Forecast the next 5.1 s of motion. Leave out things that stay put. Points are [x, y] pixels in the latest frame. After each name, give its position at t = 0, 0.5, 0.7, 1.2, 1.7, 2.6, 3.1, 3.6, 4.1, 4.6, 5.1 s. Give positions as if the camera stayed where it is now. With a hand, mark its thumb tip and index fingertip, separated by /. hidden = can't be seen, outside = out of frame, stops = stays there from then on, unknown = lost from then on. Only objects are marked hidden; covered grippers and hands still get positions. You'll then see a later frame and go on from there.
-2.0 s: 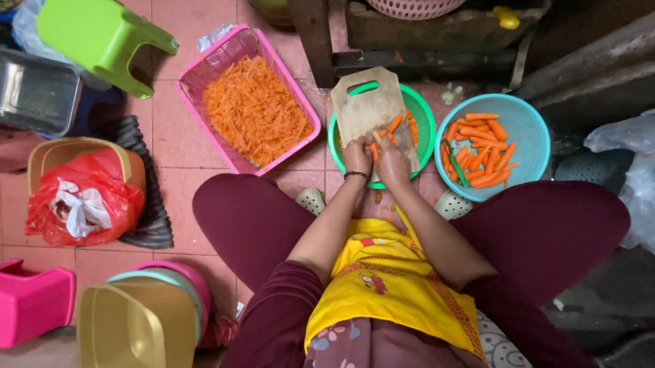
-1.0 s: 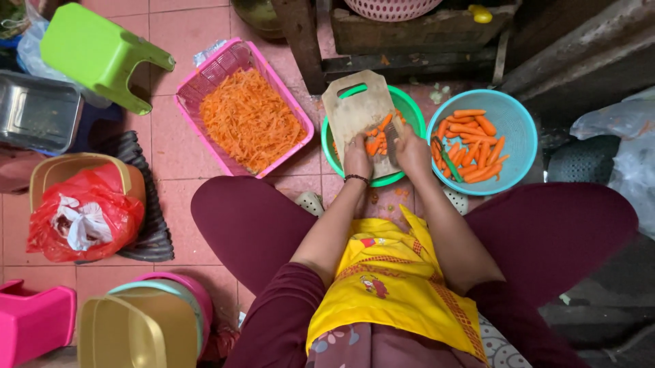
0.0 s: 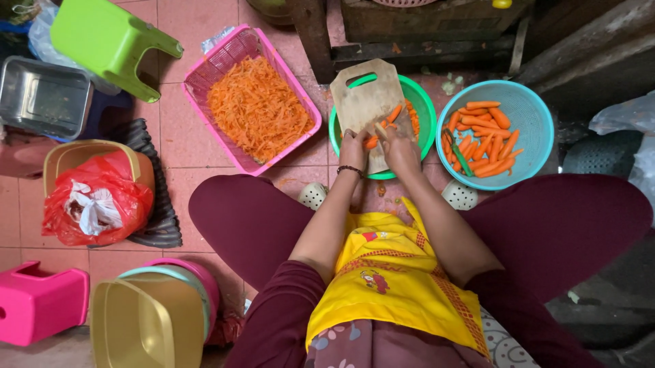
crinkle cutter with wooden handle: [382, 133] [379, 130] [374, 130] [377, 128] [376, 134] [375, 138] [425, 116] [382, 138] [390, 128] [380, 132] [384, 130]
carrot cut into sticks: [372, 141] [375, 139] [374, 140] [378, 138] [378, 142] [395, 131] [399, 121] [369, 121] [381, 143] stops
left hand: [369, 149]/[368, 136] [373, 147]/[370, 136] [371, 145]/[370, 139] [373, 141]/[373, 139] [371, 145]/[372, 142] [372, 146]/[370, 147] [399, 124]/[392, 116] [364, 127]/[367, 119] [376, 142]/[376, 136] [374, 142]/[374, 140] [374, 140]/[373, 134]
right hand: [386, 144]/[388, 137] [386, 141]/[385, 128] [384, 143]/[380, 132] [384, 143]/[384, 132] [383, 148]/[383, 140] [385, 150]/[381, 144] [424, 119]/[432, 114] [385, 151]/[384, 144] [393, 141]/[396, 129] [388, 145]/[389, 137] [389, 145]/[392, 136]

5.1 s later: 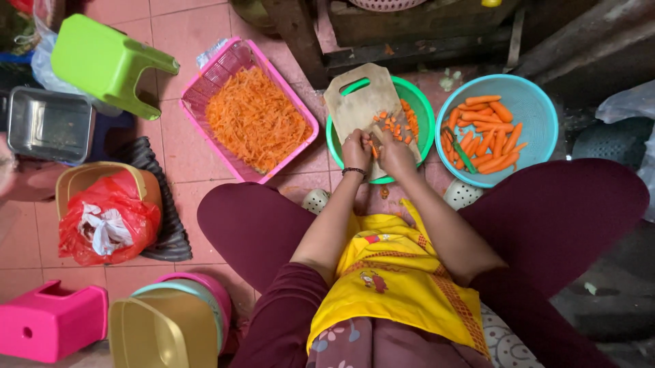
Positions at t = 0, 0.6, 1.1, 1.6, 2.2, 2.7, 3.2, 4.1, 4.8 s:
wooden cutting board: [370, 118] [370, 118] [370, 118] [370, 118] [370, 118] [370, 118] [367, 121] [364, 128] [371, 131]
crinkle cutter with wooden handle: [377, 135] [391, 131] [384, 131] [373, 135] [375, 133] [371, 135] [364, 145] [450, 94] [474, 135]
carrot cut into sticks: [372, 148] [375, 147] [372, 144] [372, 146] [370, 147] [393, 127] [391, 128] hidden hidden
left hand: [368, 145]/[367, 139] [367, 153]/[365, 143] [368, 146]/[366, 141] [370, 151]/[365, 144] [372, 148]/[366, 147] [373, 147]/[366, 145] [349, 153]/[325, 126] [347, 159]/[329, 132] [352, 161]/[333, 130]
right hand: [383, 149]/[385, 141] [396, 139]/[399, 128] [389, 144]/[396, 118] [385, 149]/[384, 139] [382, 146]/[385, 140] [380, 148]/[380, 143] [375, 150]/[370, 138] [447, 102]/[453, 96] [467, 134]/[488, 130]

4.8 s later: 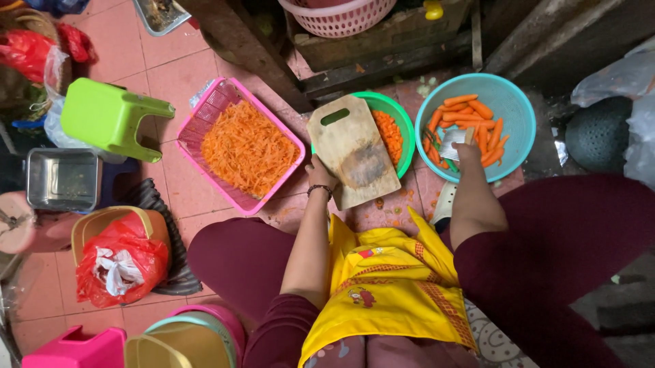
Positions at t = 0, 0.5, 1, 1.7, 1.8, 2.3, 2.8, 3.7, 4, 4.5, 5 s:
crinkle cutter with wooden handle: [455, 142] [425, 132] [370, 158] [355, 156] [356, 158] [363, 197] [363, 157] [353, 159] [346, 163] [342, 164] [348, 172]
peeled carrot: hidden hidden [343, 158] [353, 170] [354, 172] [337, 164] [344, 173] [344, 173] [346, 173] [346, 174] [349, 182]
left hand: [337, 183]/[315, 156] [355, 170]/[354, 141] [354, 171]/[341, 150] [354, 175]/[350, 168] [356, 177]/[352, 169] [339, 167]/[335, 154] [343, 182]/[337, 170] [343, 175]/[337, 167] [346, 174]/[339, 167] [346, 175]/[341, 169] [350, 180]/[344, 176]
right hand: [448, 142]/[468, 136] [426, 132]/[433, 125] [371, 165]/[378, 149] [362, 168]/[361, 155] [363, 169]/[361, 158] [371, 201]/[372, 201] [368, 164]/[371, 158] [360, 171]/[360, 162] [352, 175]/[354, 167] [350, 174]/[349, 165] [352, 180]/[353, 170]

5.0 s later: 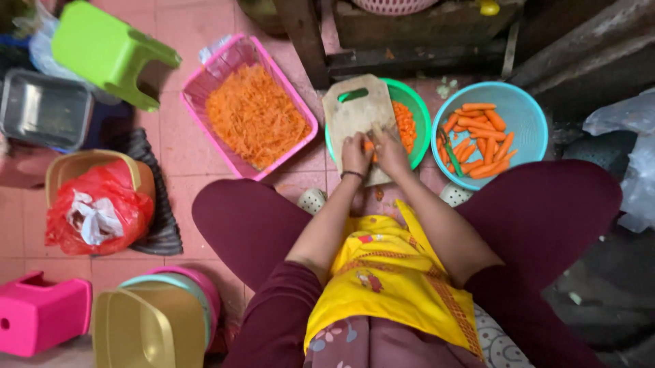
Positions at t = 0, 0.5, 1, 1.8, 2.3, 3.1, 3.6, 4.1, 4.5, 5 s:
crinkle cutter with wooden handle: [374, 137] [369, 135] [371, 138] [391, 133] [379, 133] [372, 137] [373, 141] [373, 137] [373, 141] [407, 130]
peeled carrot: [369, 149] [370, 149] [369, 149] [374, 146] [369, 147] [372, 148] [374, 151] [376, 145] [387, 134] [384, 136]
left hand: [371, 148]/[365, 142] [368, 146]/[363, 144] [366, 149]/[363, 144] [364, 149]/[373, 142] [368, 154]/[361, 144] [372, 152]/[370, 146] [375, 152]/[371, 148] [373, 148]/[369, 146] [370, 149]/[367, 149] [380, 140]/[383, 131]
right hand: [377, 146]/[379, 136] [379, 147]/[377, 133] [378, 150]/[380, 139] [394, 136]/[401, 130] [384, 145]/[387, 137] [382, 148]/[380, 142] [382, 150]/[383, 144] [382, 150]/[382, 142] [380, 152]/[383, 147] [410, 134]/[417, 131]

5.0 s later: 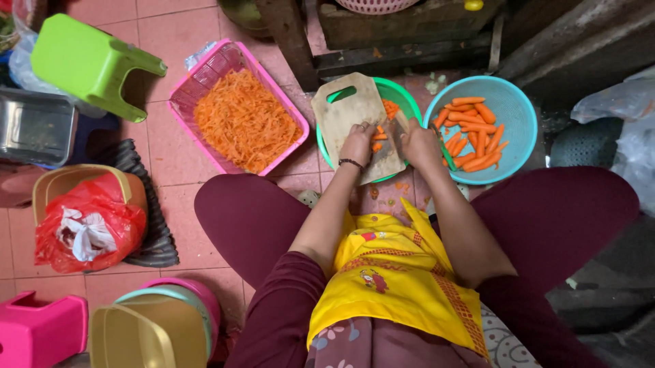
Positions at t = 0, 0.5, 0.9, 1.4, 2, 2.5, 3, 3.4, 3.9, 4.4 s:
crinkle cutter with wooden handle: [400, 131] [374, 136] [363, 134] [361, 136] [384, 138] [366, 138] [367, 140] [365, 139] [363, 142] [373, 135]
peeled carrot: [378, 137] [352, 140] [364, 150] [361, 147] [361, 150] [366, 150] [363, 153] [363, 152] [364, 151] [393, 130]
left hand: [374, 141]/[376, 132] [348, 137]/[345, 134] [362, 148]/[355, 143] [362, 147]/[355, 142] [359, 154]/[356, 147] [366, 153]/[365, 145] [364, 156]/[361, 152] [363, 156]/[360, 153] [360, 153]/[357, 152] [366, 153]/[361, 143]
right hand: [403, 135]/[410, 131] [379, 145]/[382, 131] [374, 146]/[373, 143] [369, 148]/[369, 140] [389, 141]/[396, 133] [378, 148]/[377, 145] [376, 152]/[377, 145] [375, 150]/[376, 147] [373, 155]/[372, 148] [380, 149]/[382, 142]

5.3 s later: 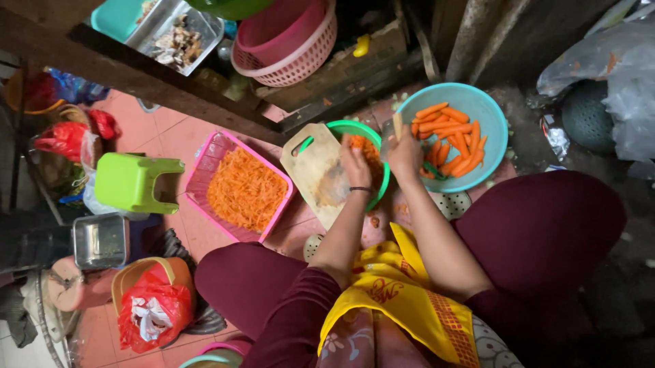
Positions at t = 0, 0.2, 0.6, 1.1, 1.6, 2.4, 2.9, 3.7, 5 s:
wooden cutting board: [322, 174] [322, 174] [322, 174] [322, 174] [322, 174] [322, 174] [322, 174] [323, 187] [319, 189]
crinkle cutter with wooden handle: [394, 133] [415, 126] [430, 125] [498, 115] [474, 106] [331, 189] [325, 194] [347, 180] [332, 197]
peeled carrot: hidden hidden hidden hidden [401, 119] [324, 208] [325, 210] [322, 202] [329, 206]
left hand: [356, 148]/[348, 135] [342, 149]/[337, 138] [383, 149]/[376, 153] [433, 147]/[433, 138] [410, 136]/[413, 129] [331, 208]/[331, 201] [333, 209]/[331, 201] [319, 206]/[306, 209] [323, 208]/[322, 203]
right hand: [392, 139]/[400, 132] [417, 129]/[428, 121] [430, 125]/[442, 118] [495, 116]/[526, 108] [472, 107]/[500, 96] [340, 198]/[335, 181] [333, 203]/[332, 192] [348, 184]/[351, 177] [339, 205]/[343, 201]

